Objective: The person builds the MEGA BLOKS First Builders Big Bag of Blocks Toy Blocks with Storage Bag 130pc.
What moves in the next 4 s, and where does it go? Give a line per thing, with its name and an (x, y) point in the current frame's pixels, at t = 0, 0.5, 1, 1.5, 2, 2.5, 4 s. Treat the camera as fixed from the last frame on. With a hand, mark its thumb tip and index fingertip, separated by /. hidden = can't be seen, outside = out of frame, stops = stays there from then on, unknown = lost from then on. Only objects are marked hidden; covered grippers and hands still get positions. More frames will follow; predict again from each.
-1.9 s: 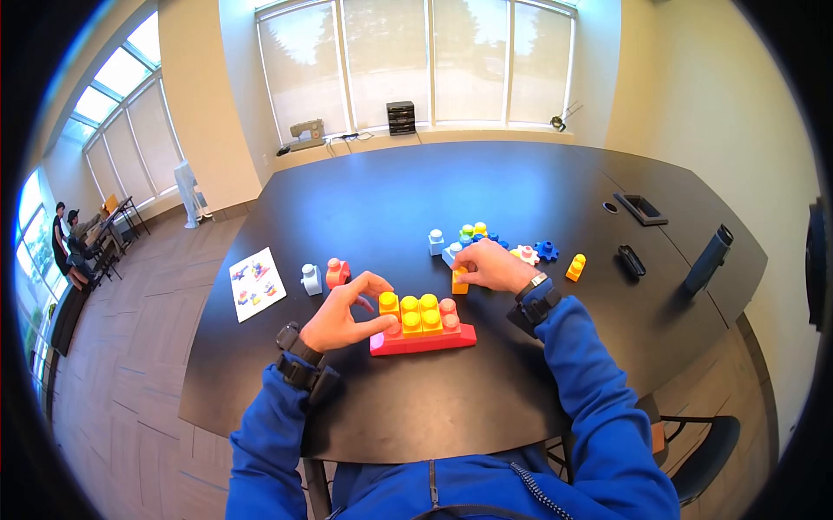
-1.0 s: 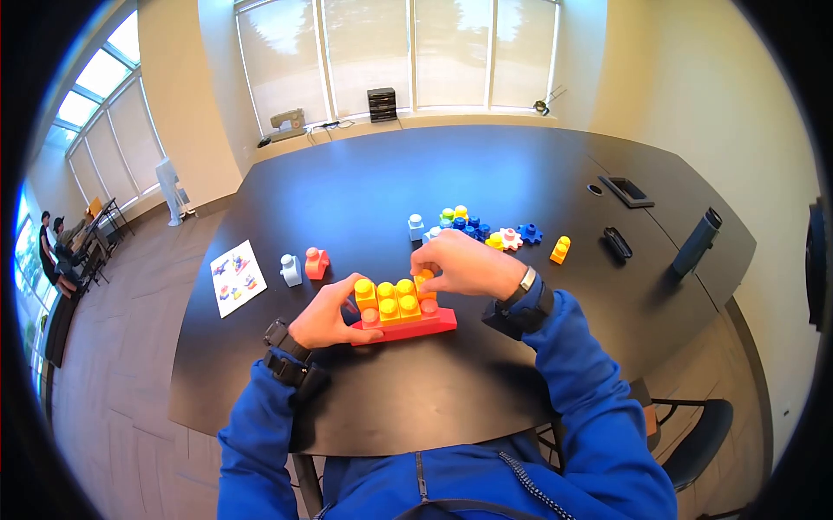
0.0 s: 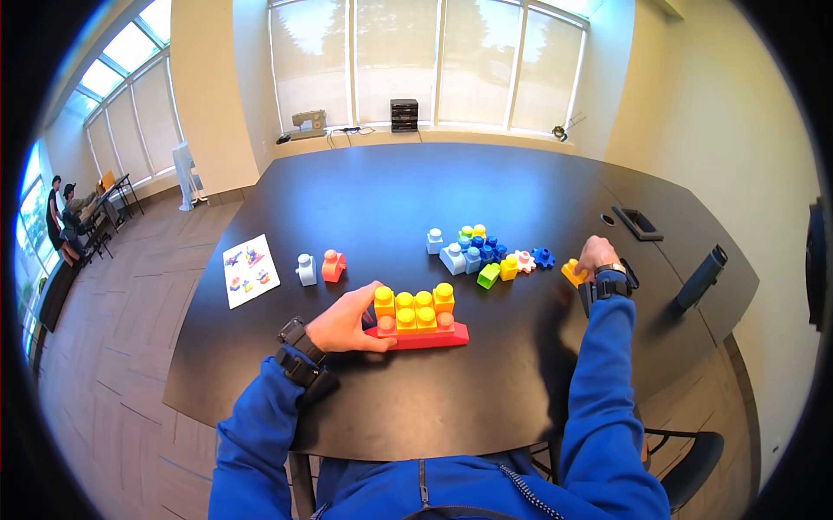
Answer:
golden yellow two-stud block: (574, 272) (414, 291) (414, 297) (406, 297) (406, 297) (416, 299) (416, 299)
left hand: (393, 339)/(390, 301) (394, 340)/(391, 300) (401, 344)/(392, 300) (404, 347)/(404, 258) (402, 342)/(404, 265) (403, 342)/(400, 265) (404, 343)/(403, 279)
right hand: (578, 271)/(588, 265) (420, 285)/(421, 275) (413, 296)/(416, 287) (389, 330)/(407, 282) (393, 331)/(410, 288) (418, 287)/(414, 257) (477, 264)/(478, 239)

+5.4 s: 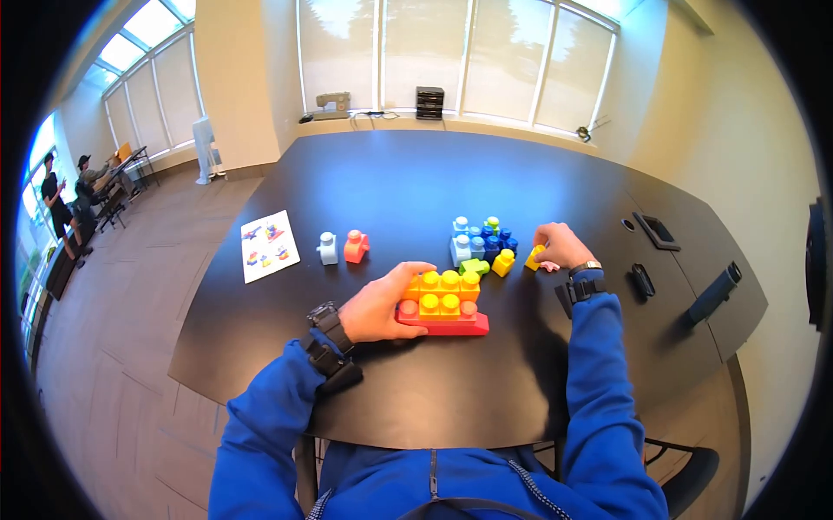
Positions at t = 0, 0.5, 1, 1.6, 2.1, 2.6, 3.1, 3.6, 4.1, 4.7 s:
yellow single-stud block: (504, 263) (504, 263) (490, 277) (466, 272) (429, 243) (428, 262) (425, 276) stops
yellow single-stud block: (535, 257) (500, 260) (498, 261) (471, 272) (479, 271) (481, 272) (484, 261) (493, 258) (485, 279) (485, 288)
left hand: (425, 329)/(431, 266) (426, 329)/(431, 264) (428, 333)/(434, 266) (436, 271)/(451, 255) (406, 235)/(405, 225) (405, 258)/(418, 243) (400, 275)/(408, 263) stops
right hand: (535, 249)/(537, 243) (496, 263)/(507, 260) (490, 287)/(483, 253) (463, 283)/(454, 263) (473, 280)/(473, 259) (477, 276)/(476, 259) (487, 255)/(483, 244) (509, 252)/(490, 241) (487, 270)/(477, 268) (488, 277)/(478, 283)

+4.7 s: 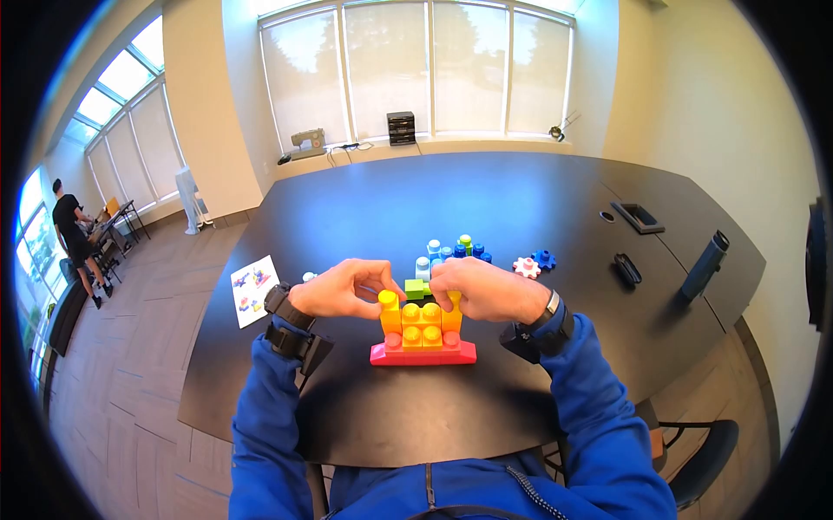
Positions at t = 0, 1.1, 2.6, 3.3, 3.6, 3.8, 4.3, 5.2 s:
dark blue block: hidden hidden (370, 275) (407, 306) stops
dark blue block: (480, 253) (488, 267) (438, 271) (429, 303) (429, 308) (429, 308) (429, 311) (432, 304)
left hand: (378, 306)/(385, 292) (386, 354)/(390, 299) (373, 286)/(377, 267) (407, 320)/(406, 299) (407, 325)/(406, 301) (406, 325)/(407, 295) (386, 329)/(389, 309) (396, 329)/(393, 308)
right hand: (459, 295)/(449, 302) (488, 277)/(475, 253) (437, 280)/(433, 267) (426, 311)/(429, 289) (426, 319)/(435, 296) (428, 323)/(433, 296) (441, 328)/(446, 313) (442, 319)/(439, 304)

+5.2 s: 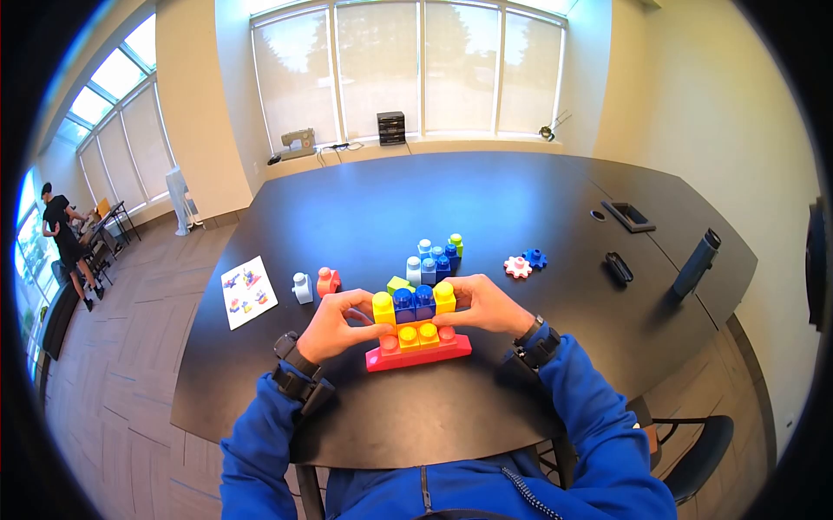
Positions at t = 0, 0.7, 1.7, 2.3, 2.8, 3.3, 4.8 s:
golden yellow single-stud block: hidden hidden (444, 315) (445, 321) (451, 334) stops
yellow single-stud block: (384, 308) (387, 310) (384, 301) (384, 306) (386, 317) (388, 327) (388, 327)
yellow single-stud block: (444, 299) (449, 302) (444, 293) (444, 300) (450, 314) stops
lime green block: (398, 285) (398, 285) (398, 285) (398, 285) (398, 285) (398, 285) (386, 303)
lime green block: (456, 243) (456, 243) (456, 243) (456, 243) (456, 243) (469, 253) (469, 254)
left hand: (389, 328)/(386, 307) (399, 325)/(398, 305) (398, 357)/(396, 307) (395, 361)/(399, 311) (397, 374)/(408, 330) (374, 304)/(395, 283) (379, 314)/(381, 288)
right hand: (435, 318)/(432, 302) (431, 318)/(429, 306) (451, 353)/(437, 310) (461, 264)/(455, 252) (461, 225)/(447, 212) (472, 242)/(469, 238) (469, 246)/(469, 237)

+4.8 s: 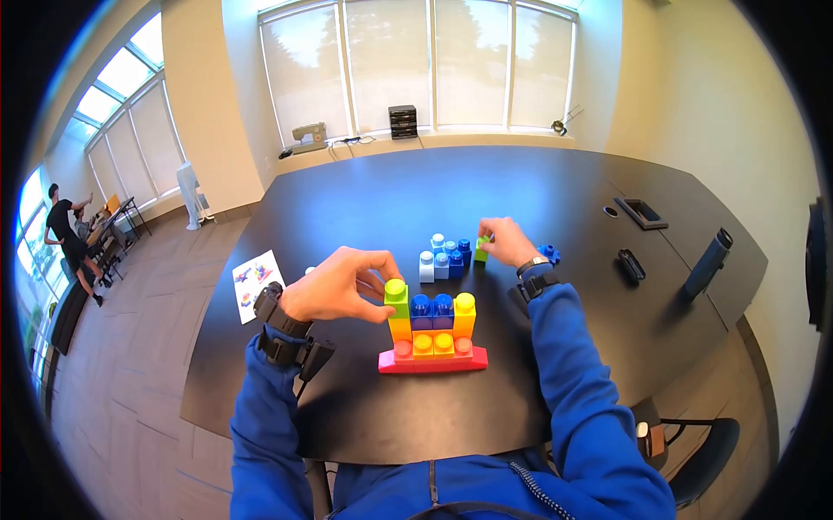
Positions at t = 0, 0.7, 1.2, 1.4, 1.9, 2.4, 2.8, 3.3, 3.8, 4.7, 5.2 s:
red base with stacked blocks: (433, 359) (433, 359) (433, 359) (433, 357) (418, 311) stops
golden yellow single-stud block: (463, 330) (463, 330) (463, 330) (463, 331) (441, 283) stops
yellow single-stud block: (400, 325) (400, 325) (400, 325) (400, 322) (384, 277) stops
yellow single-stud block: (465, 309) (465, 309) (465, 309) (465, 321) (441, 271) stops
lime green block: (397, 299) (396, 299) (395, 300) (396, 295) (380, 252) stops
lime green block: (482, 250) (465, 294) (466, 297) (467, 294) (441, 246) stops
dark blue block: (422, 312) (422, 312) (422, 312) (421, 309) (403, 266) (403, 274) stops
dark blue block: (442, 311) (442, 311) (442, 311) (443, 309) (421, 264) (422, 272) stops
dark blue block: (456, 264) (456, 264) (456, 264) (457, 259) (459, 260) (478, 254) (466, 270) (466, 271) (465, 234) (403, 246) (401, 248)
dark blue block: (465, 251) (465, 251) (465, 251) (466, 250) (472, 258) (493, 254) (476, 265) (482, 251) (492, 229) (433, 218) (423, 234)
left hand: (390, 310)/(393, 284) (390, 311)/(390, 284) (399, 383)/(416, 318) (410, 369)/(419, 328) (400, 324)/(401, 277) (387, 278)/(363, 232) (451, 250)/(456, 204) (451, 254)/(451, 234) (467, 260)/(481, 207) (400, 255)/(403, 224) (402, 260)/(396, 228)
right hand: (482, 241)/(481, 232) (468, 290)/(466, 273) (465, 244)/(465, 221) (453, 265)/(453, 241) (458, 272)/(460, 249) (479, 264)/(482, 249) (466, 285)/(473, 265) (467, 285)/(471, 266) (471, 248)/(478, 226) (426, 229)/(431, 194) (419, 244)/(415, 217)

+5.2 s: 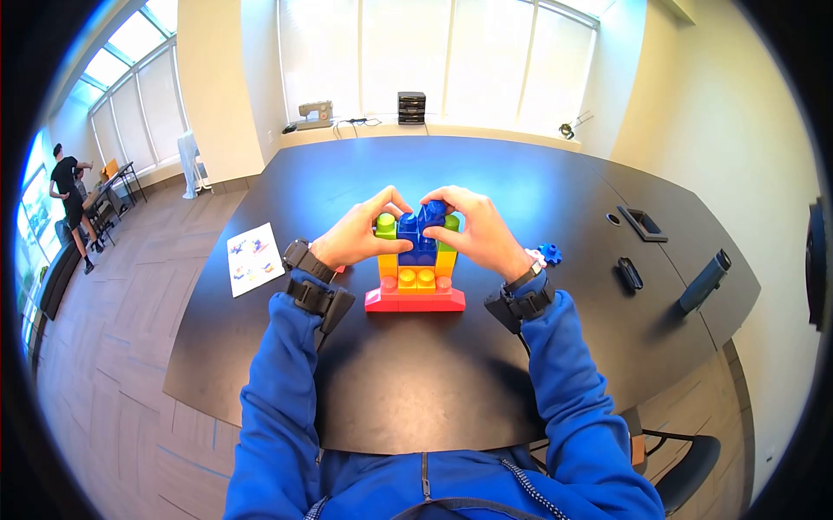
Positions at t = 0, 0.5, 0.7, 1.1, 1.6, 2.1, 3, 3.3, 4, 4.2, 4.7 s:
light blue block: hidden hidden hidden hidden hidden hidden (462, 256) (476, 229) (411, 188) (408, 206) (410, 213)
light blue block: hidden hidden hidden hidden hidden hidden (476, 264) (490, 240) (480, 208) (485, 203) (435, 204)
left hand: (407, 243)/(404, 210) (409, 245)/(406, 208) (409, 246)/(406, 210) (417, 240)/(413, 206) (417, 227)/(409, 217) (404, 225)/(401, 194) (396, 202)/(396, 186) (406, 204)/(397, 175) (409, 206)/(406, 170) (405, 218)/(400, 189) (405, 230)/(397, 203)
right hand: (427, 229)/(426, 200) (424, 242)/(424, 214) (424, 246)/(425, 215) (422, 244)/(427, 216) (416, 250)/(424, 214) (461, 195)/(460, 171) (455, 265)/(463, 245) (469, 238)/(479, 230) (459, 188)/(471, 190) (463, 177)/(474, 182) (413, 188)/(430, 186)

